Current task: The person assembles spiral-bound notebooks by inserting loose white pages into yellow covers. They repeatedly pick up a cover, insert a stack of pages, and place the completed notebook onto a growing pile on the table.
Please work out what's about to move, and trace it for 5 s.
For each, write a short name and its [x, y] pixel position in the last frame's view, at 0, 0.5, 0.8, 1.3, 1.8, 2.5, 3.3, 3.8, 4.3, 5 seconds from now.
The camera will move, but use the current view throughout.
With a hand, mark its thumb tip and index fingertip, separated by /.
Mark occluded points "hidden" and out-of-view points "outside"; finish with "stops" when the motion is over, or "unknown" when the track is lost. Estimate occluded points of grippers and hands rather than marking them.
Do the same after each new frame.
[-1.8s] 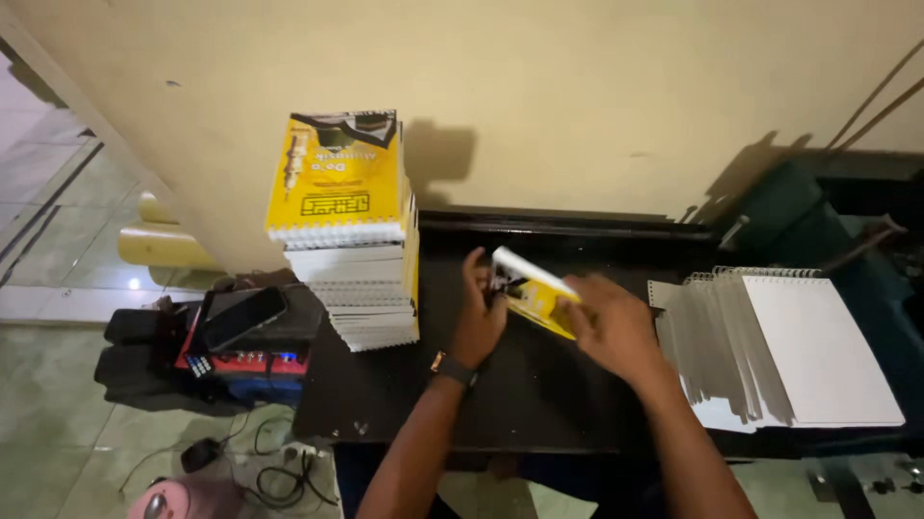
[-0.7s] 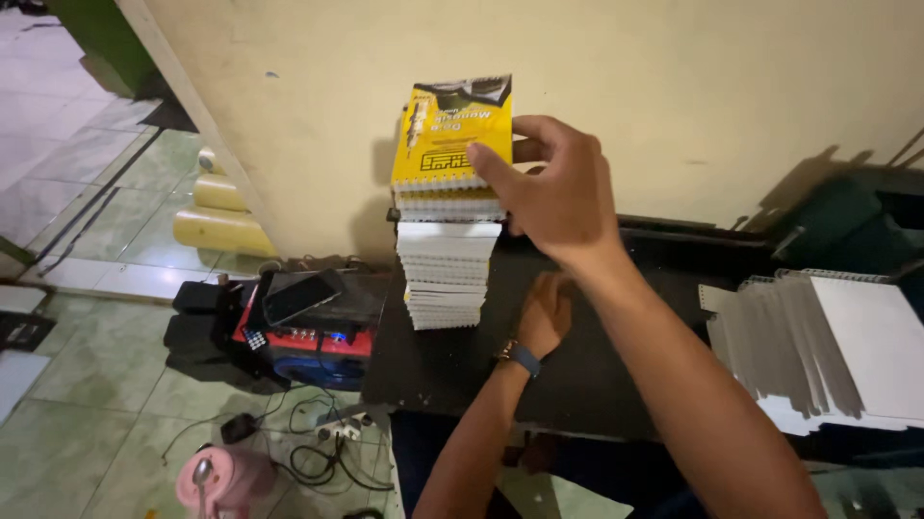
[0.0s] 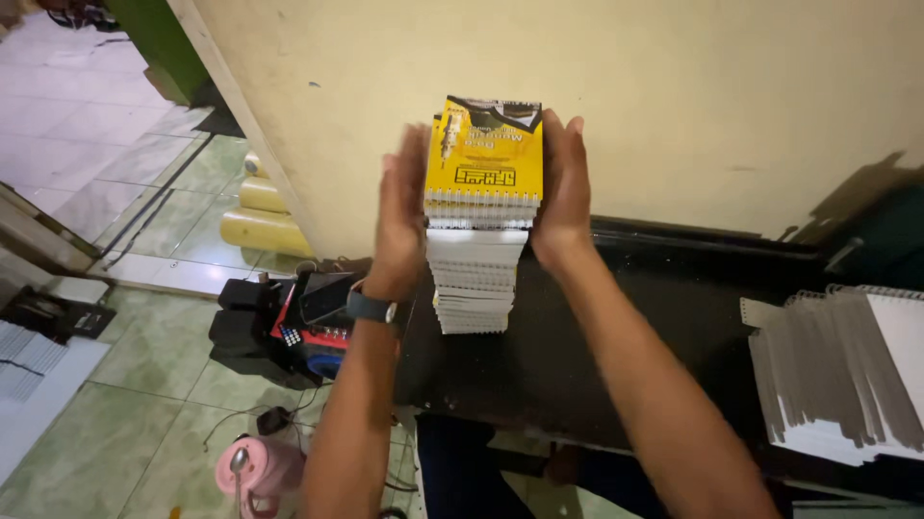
tall stack of yellow spiral notebooks: [478, 242] [478, 245] [472, 244] [472, 247] [471, 247] [476, 250] [479, 243] [458, 246] stops
left hand: [397, 184]/[405, 137] [406, 178]/[432, 134] [385, 208]/[420, 163] [427, 248]/[434, 226] [421, 255]/[437, 240] [434, 266]/[439, 256] [434, 253]/[448, 241] [424, 300]/[423, 273] [427, 247]/[431, 229] [396, 195]/[430, 181]
right hand: [567, 121]/[519, 106] [569, 149]/[523, 110] [584, 158]/[544, 143] [535, 217]/[502, 197] [529, 244]/[506, 219] [536, 240]/[509, 230] [528, 253]/[520, 250] [522, 247]/[500, 240] [525, 245]/[508, 222] [534, 219]/[500, 191]

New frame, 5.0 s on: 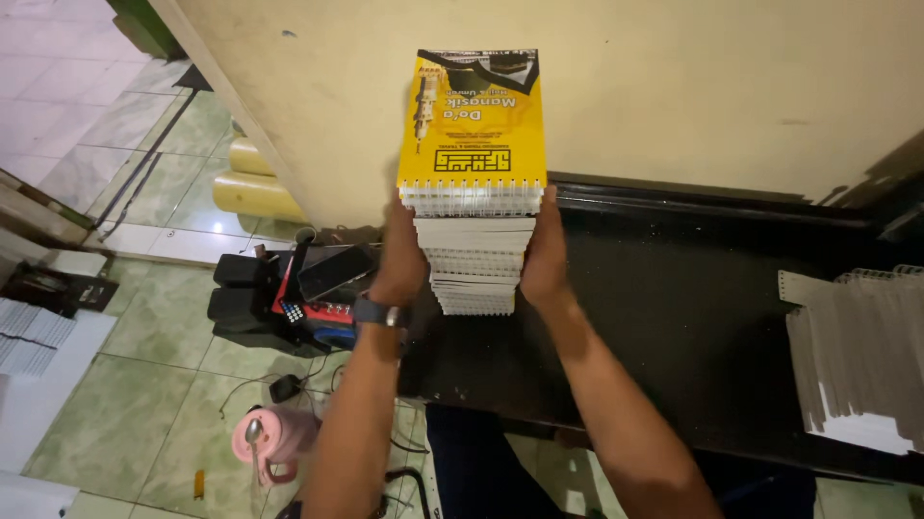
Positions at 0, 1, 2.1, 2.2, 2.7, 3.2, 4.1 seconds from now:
yellow-covered spiral notebook: hidden hidden outside outside [863, 366] [654, 308] [638, 308]
left hand: [391, 174]/[430, 153] [414, 145]/[475, 139] [267, 310]/[232, 299] [360, 331]/[364, 327] [713, 288]/[725, 249] [659, 270]/[650, 245] [645, 255]/[636, 266]
right hand: [557, 201]/[516, 167] [568, 152]/[541, 105] [908, 356]/outside [875, 376]/outside [900, 436]/outside [662, 258]/[655, 256] [669, 266]/[658, 265]

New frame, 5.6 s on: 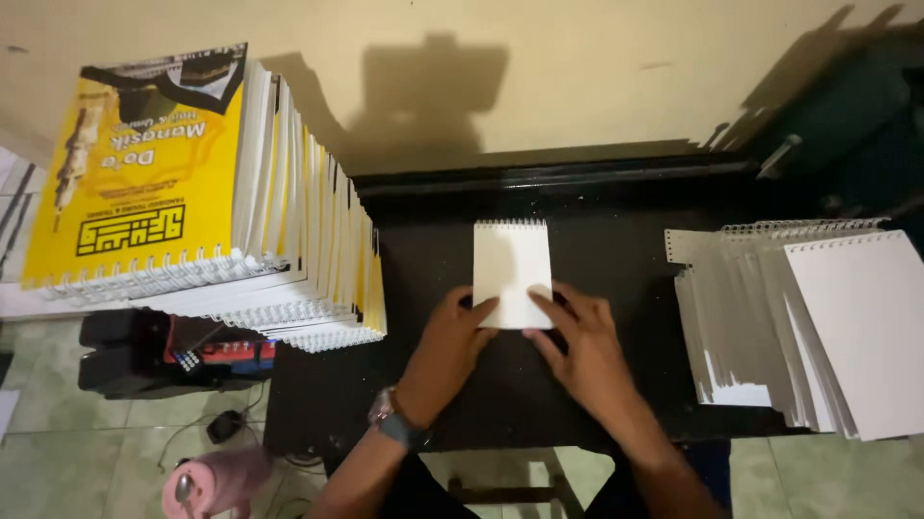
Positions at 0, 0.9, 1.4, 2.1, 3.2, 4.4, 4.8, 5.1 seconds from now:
yellow-covered spiral notebook: [513, 274] [515, 236] [518, 238] [519, 234] [544, 274] [559, 266] [557, 263] [562, 258]
left hand: [494, 336]/[501, 308] [503, 288]/[506, 264] [508, 288]/[507, 261] [508, 289]/[507, 260] [485, 271]/[491, 250] [491, 269]/[496, 260] [502, 271]/[498, 264] [499, 274]/[495, 269]
right hand: [532, 343]/[532, 303] [539, 291]/[540, 261] [540, 290]/[540, 263] [541, 287]/[536, 259] [570, 272]/[572, 258] [577, 267]/[594, 259] [577, 271]/[592, 259] [587, 265]/[598, 255]

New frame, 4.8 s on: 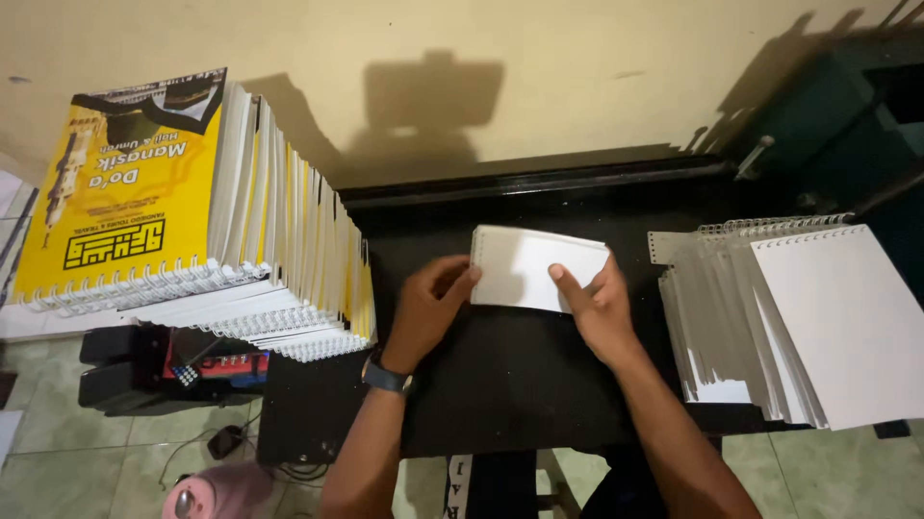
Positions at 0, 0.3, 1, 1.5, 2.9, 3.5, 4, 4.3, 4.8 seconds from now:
yellow-covered spiral notebook: [536, 268] [540, 263] [480, 278] [476, 286] [517, 266] [505, 293] [104, 119] [79, 137] [113, 181]
left hand: [482, 277]/[480, 271] [480, 280]/[477, 276] [452, 265]/[497, 260] [459, 263]/[496, 279] [408, 250]/[475, 257] [484, 290]/[456, 237] [449, 268]/[472, 256] [451, 274]/[475, 264] [459, 277]/[479, 268]
right hand: [556, 275]/[571, 263] [565, 270]/[577, 259] [497, 348]/[504, 293] [524, 304]/[539, 311] [573, 267]/[572, 260] [514, 299]/[513, 278] [83, 150]/[162, 77] [19, 136]/[126, 61] outside/[108, 124]

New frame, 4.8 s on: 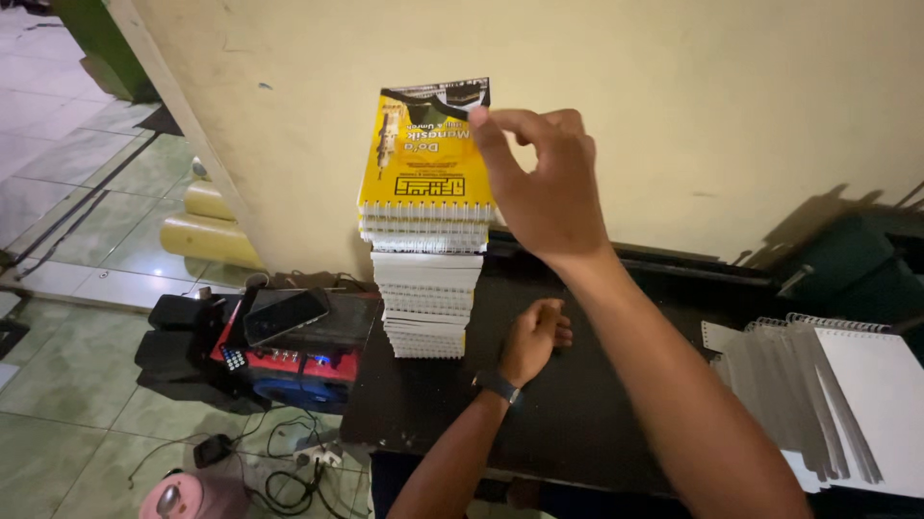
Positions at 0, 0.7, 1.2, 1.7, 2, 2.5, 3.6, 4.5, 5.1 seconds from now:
white spiral notebook: [881, 404] [866, 366] [719, 377] [578, 356] [583, 346] [583, 354] [582, 312] [587, 300] [590, 295]
left hand: [557, 312]/[567, 311] [575, 325]/[580, 324] [569, 317]/[584, 315] [581, 314]/[581, 303] [582, 315]/[565, 301] [582, 319]/[572, 305] [561, 359]/[565, 340] [568, 339]/[565, 320] [573, 337]/[568, 316]
right hand: [480, 124]/[472, 123] [760, 376]/[867, 372] [734, 411]/[739, 385] [589, 319]/[588, 306] [598, 318]/[598, 305] [594, 327]/[594, 307] [594, 369]/[596, 337] [597, 345]/[604, 321] [599, 340]/[607, 313]

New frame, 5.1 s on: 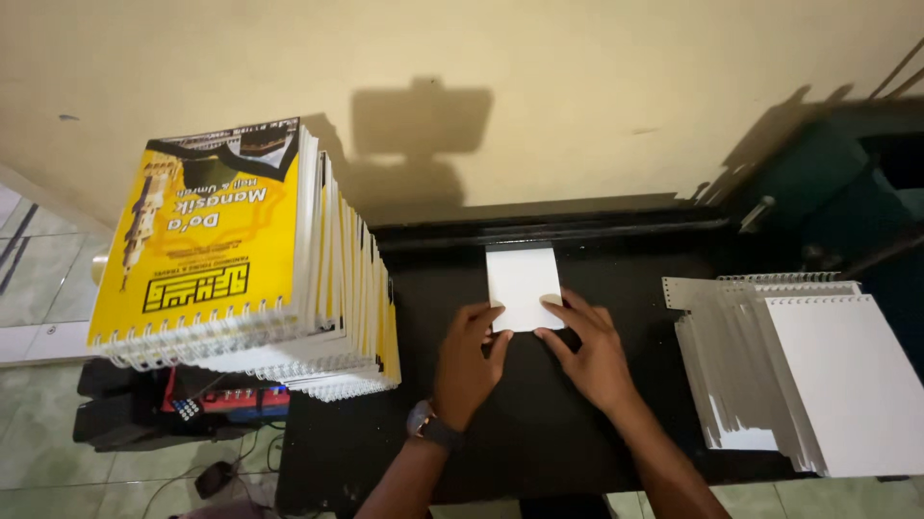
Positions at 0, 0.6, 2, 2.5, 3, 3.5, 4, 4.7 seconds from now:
white spiral notebook: [524, 288] [522, 308] [552, 322] [546, 329] [537, 322] [551, 311] [556, 298] [500, 325]
left hand: [512, 342]/[504, 317] [482, 331]/[467, 298] [501, 325]/[493, 319] [506, 336]/[487, 333] [489, 317]/[488, 317] [495, 324]/[494, 319] [505, 321]/[486, 313] [457, 310]/[508, 304]
right hand: [542, 339]/[546, 306] [540, 334]/[545, 310] [560, 329]/[582, 321] [557, 332]/[579, 330] [545, 333]/[568, 327] [560, 321]/[582, 318] [571, 306]/[584, 298] [507, 408]/[512, 337]

